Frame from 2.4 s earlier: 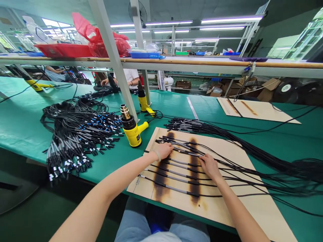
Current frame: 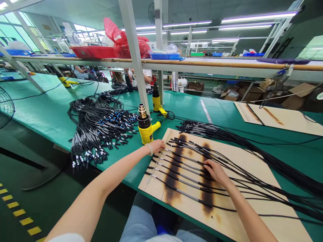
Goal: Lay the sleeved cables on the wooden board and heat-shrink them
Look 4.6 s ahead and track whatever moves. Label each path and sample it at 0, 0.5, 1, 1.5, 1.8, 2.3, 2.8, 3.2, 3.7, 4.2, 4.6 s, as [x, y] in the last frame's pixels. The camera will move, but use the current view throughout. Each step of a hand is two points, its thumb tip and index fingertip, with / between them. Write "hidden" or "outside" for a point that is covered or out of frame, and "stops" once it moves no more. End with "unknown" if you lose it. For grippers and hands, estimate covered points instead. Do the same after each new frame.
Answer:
black cable with grey sleeve: hidden hidden hidden hidden [197, 150] [197, 146] [196, 148] [194, 151] [192, 151] stops
left hand: [162, 147]/[164, 150] [162, 148]/[166, 149] [161, 149]/[165, 151] [161, 149]/[164, 151] [168, 145]/[171, 146] [178, 139]/[182, 137] [178, 139]/[177, 141] [170, 142]/[172, 144] unknown
right hand: [205, 165]/[203, 166] [205, 165]/[203, 165] [206, 166]/[205, 167] [208, 166]/[207, 166] [216, 165]/[215, 162] [211, 159]/[209, 159] [208, 160]/[207, 160] [207, 159]/[205, 160] [202, 157]/[200, 159] [201, 158]/[200, 160] [205, 160]/[204, 162]

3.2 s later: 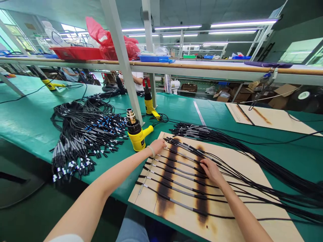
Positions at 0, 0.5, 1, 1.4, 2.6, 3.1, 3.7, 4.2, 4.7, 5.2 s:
black cable with grey sleeve: hidden hidden hidden hidden [186, 149] [187, 152] [185, 154] stops
right hand: [201, 163]/[200, 164] [196, 162]/[195, 164] [195, 163]/[195, 165] [199, 164]/[198, 166] [199, 156]/[198, 157] [200, 160]/[199, 162] [198, 159]/[197, 159] [195, 158]/[194, 159] [194, 158]/[191, 159] [194, 157]/[191, 158]

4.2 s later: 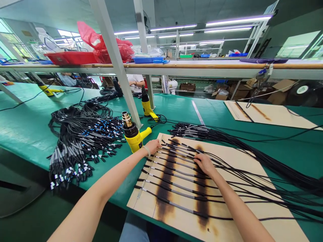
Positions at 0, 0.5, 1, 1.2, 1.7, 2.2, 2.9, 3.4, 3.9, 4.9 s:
left hand: [157, 147]/[162, 148] [157, 147]/[160, 148] [156, 146]/[160, 147] [156, 146]/[160, 147] [156, 148]/[160, 148] [156, 150]/[161, 150] [156, 151]/[161, 150] [156, 150]/[159, 142] [157, 149]/[155, 144] [156, 149]/[156, 144]
right hand: [195, 159]/[193, 160] [193, 158]/[191, 159] [193, 158]/[191, 158] [193, 158]/[191, 159] [193, 157]/[191, 159] [199, 160]/[197, 162] [204, 161]/[202, 163] [199, 161]/[197, 160] [191, 162]/[190, 163] [207, 154]/[206, 151]

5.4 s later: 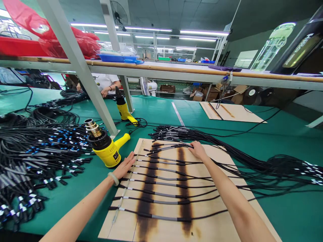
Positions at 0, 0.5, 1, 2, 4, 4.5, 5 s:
black cable with grey sleeve: [168, 149] [165, 150] [166, 150] [168, 151] [164, 155] stops
left hand: [135, 159]/[135, 152] [135, 160]/[135, 153] [136, 160]/[136, 153] [151, 154]/[154, 148] unknown
right hand: [189, 147]/[190, 147] [169, 153]/[170, 155] [188, 145]/[188, 144] [181, 153]/[182, 157] [171, 155]/[171, 157] [171, 155]/[171, 156] [175, 155]/[174, 156]

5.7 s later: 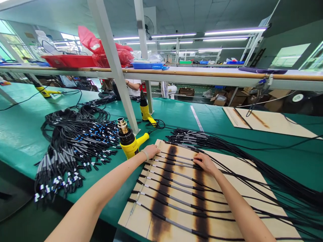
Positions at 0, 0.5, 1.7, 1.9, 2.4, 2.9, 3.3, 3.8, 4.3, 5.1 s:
black cable with grey sleeve: hidden [186, 147] [185, 154] [184, 154] [184, 155] stops
left hand: [155, 154]/[159, 152] [155, 151]/[159, 148] [159, 147]/[162, 148] [157, 147]/[161, 148] [157, 150]/[160, 148] [158, 151]/[161, 148] [156, 149]/[160, 149] [161, 144]/[165, 141] [164, 143]/[165, 145] [159, 144]/[162, 145]
right hand: [194, 159]/[193, 160] [200, 155]/[199, 154] [194, 157]/[194, 159] [193, 157]/[192, 158] [192, 157]/[191, 159] [196, 158]/[195, 160] [200, 158]/[198, 158] [200, 151]/[197, 147] [195, 151]/[193, 147] [194, 154]/[192, 155]

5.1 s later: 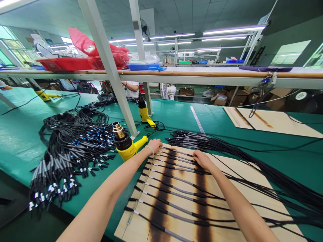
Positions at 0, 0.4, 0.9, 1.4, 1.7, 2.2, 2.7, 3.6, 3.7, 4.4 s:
left hand: [158, 147]/[161, 148] [157, 146]/[161, 147] [157, 146]/[160, 147] [157, 147]/[161, 147] [157, 147]/[161, 148] [157, 147]/[161, 148] [155, 148]/[155, 143] [154, 144]/[156, 145] stops
right hand: [194, 157]/[193, 158] [194, 158]/[193, 159] [193, 158]/[193, 159] [193, 158]/[193, 159] [194, 158]/[193, 159] [199, 158]/[198, 159] [187, 151]/[186, 149] [181, 149]/[179, 147] [182, 152]/[182, 151] [186, 155]/[186, 155]

